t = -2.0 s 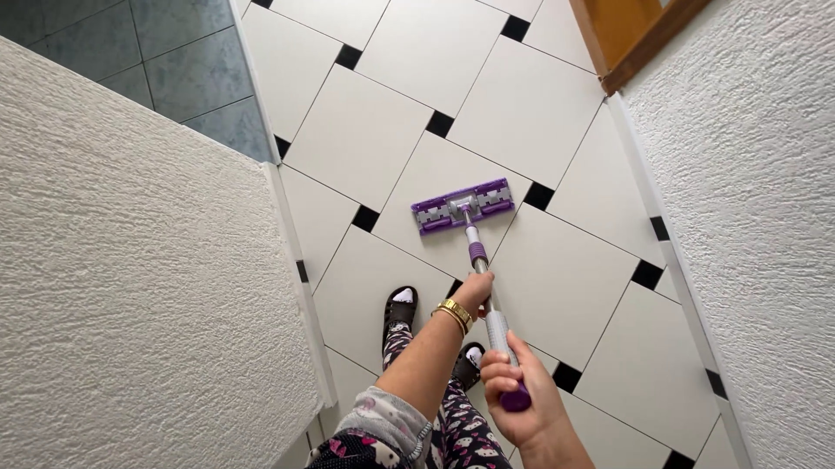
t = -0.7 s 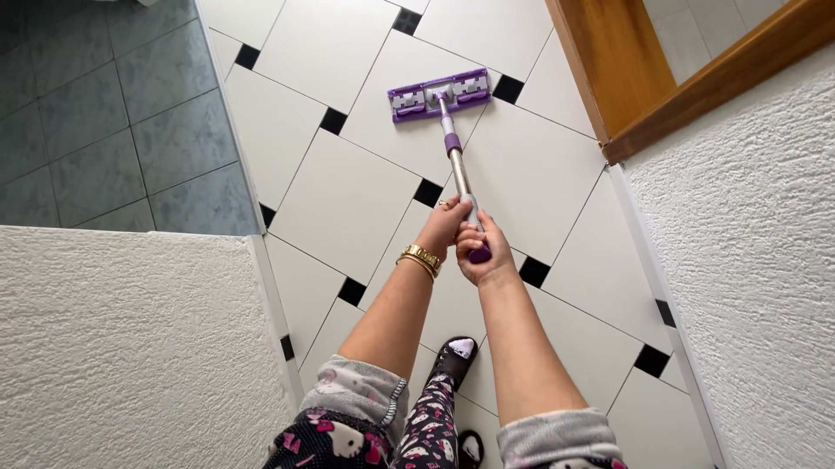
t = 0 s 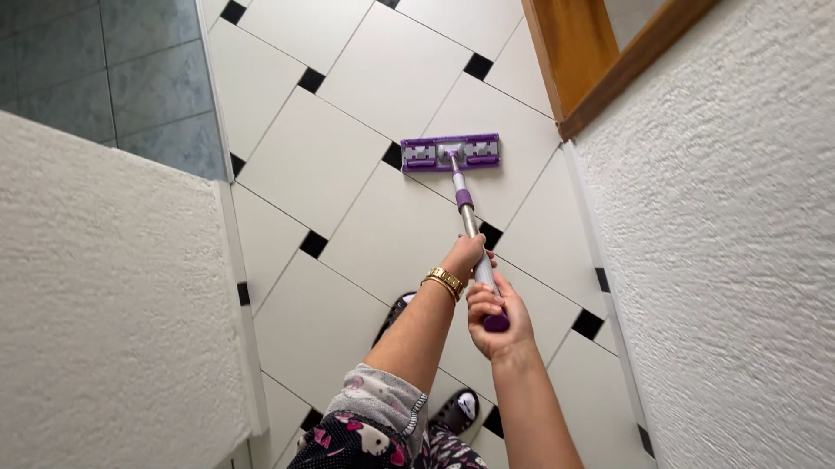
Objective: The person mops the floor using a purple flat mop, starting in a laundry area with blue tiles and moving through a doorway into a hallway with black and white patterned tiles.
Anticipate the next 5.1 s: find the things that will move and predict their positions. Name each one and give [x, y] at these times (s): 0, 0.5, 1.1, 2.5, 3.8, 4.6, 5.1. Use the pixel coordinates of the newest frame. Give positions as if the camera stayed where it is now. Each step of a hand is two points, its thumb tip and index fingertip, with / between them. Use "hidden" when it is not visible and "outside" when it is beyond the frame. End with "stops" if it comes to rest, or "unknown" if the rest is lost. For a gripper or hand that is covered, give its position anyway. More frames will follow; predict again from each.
purple flat mop: [463, 198] [509, 286] [507, 153] [568, 211] [557, 356] [483, 288] [454, 438]
left hand: [487, 239]/[480, 241] [523, 308]/[527, 317] [527, 198]/[514, 198] [597, 262]/[571, 247] [579, 404]/[574, 401] [465, 352]/[469, 350] [475, 457]/[473, 450]
right hand: [492, 271]/[490, 285] [564, 386]/[557, 411] [550, 219]/[550, 235] [605, 287]/[602, 301] outside [507, 362]/[506, 385] outside

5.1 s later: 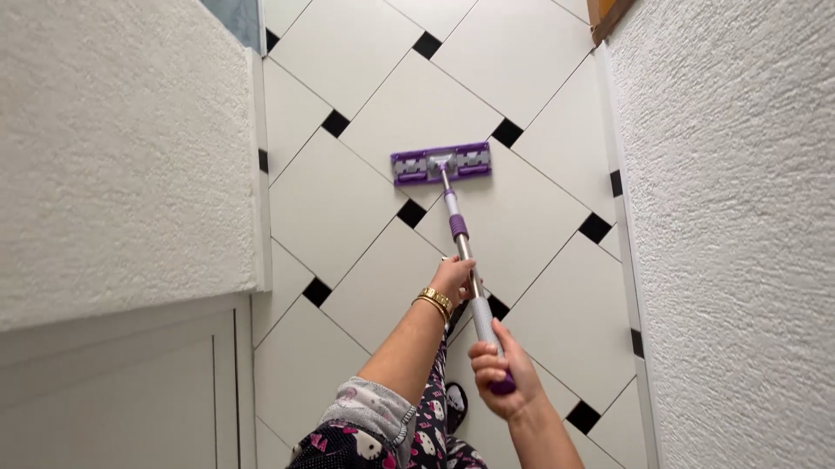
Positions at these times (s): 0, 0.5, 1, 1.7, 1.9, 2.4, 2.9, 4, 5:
purple flat mop: [458, 225] [443, 321] [396, 179] [352, 123] [366, 174] [370, 344] [332, 369] [235, 271] outside
left hand: [474, 263]/[472, 261] [462, 348]/[461, 342] [410, 242]/[411, 240] [368, 187]/[376, 198] [404, 227]/[407, 240] [403, 358]/[401, 366] [365, 384]/[371, 393] [233, 362]/[248, 355] outside
right hand: [496, 320]/[490, 346] [482, 440]/outside [420, 260]/[412, 278] [370, 189]/[365, 205] [381, 243]/[376, 261] [392, 455]/outside outside [268, 335]/[257, 349] outside

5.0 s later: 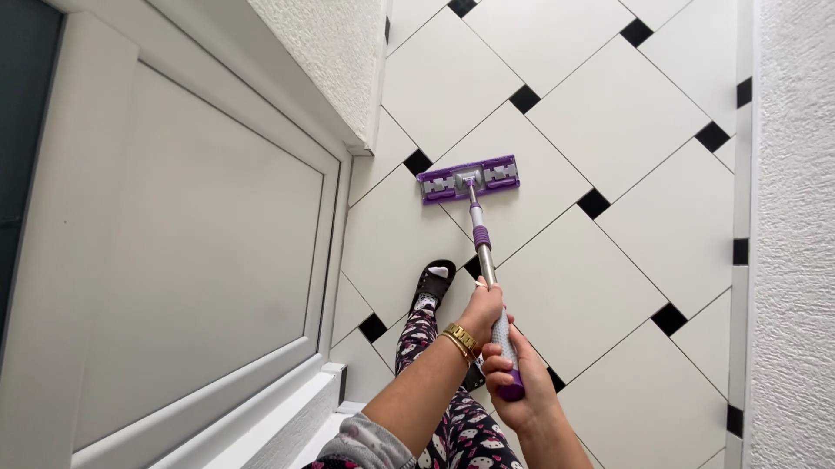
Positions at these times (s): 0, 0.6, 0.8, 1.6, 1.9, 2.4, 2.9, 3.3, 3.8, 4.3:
purple flat mop: [481, 236] [487, 151] [490, 101] [546, 128] [586, 227] [624, 355] [674, 282] [764, 163] [808, 179] [819, 347]
left hand: [493, 284]/[481, 277] [493, 197]/[482, 195] [496, 150]/[487, 154] [539, 174]/[526, 175] [576, 262]/[563, 256] [606, 372]/[606, 366] [656, 313]/[652, 310] [767, 223]/[728, 212] [824, 247]/[780, 231] [822, 408]/[776, 370]
right hand: [507, 325]/[503, 320] [504, 217]/[503, 217] [499, 159]/[493, 166] [553, 191]/[552, 198] [594, 315]/[592, 322] [634, 466]/outside [679, 389]/[678, 398] [753, 241]/[755, 249] [813, 261]/[814, 269] outside

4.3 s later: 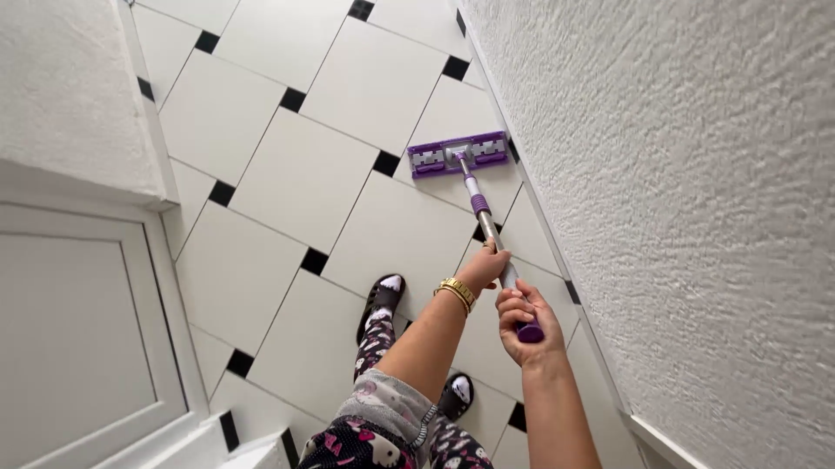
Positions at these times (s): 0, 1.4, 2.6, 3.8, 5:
purple flat mop: [479, 205] [460, 157] [431, 269] [332, 224] [299, 326]
left hand: [513, 253]/[493, 239] [481, 215]/[470, 219] [454, 305]/[456, 307] [351, 290]/[360, 289] [336, 342]/[353, 350]
right hand: [517, 281]/[518, 291] [491, 236]/[486, 246] [468, 353]/[469, 375] [379, 294]/[381, 314] [321, 414]/[320, 444]

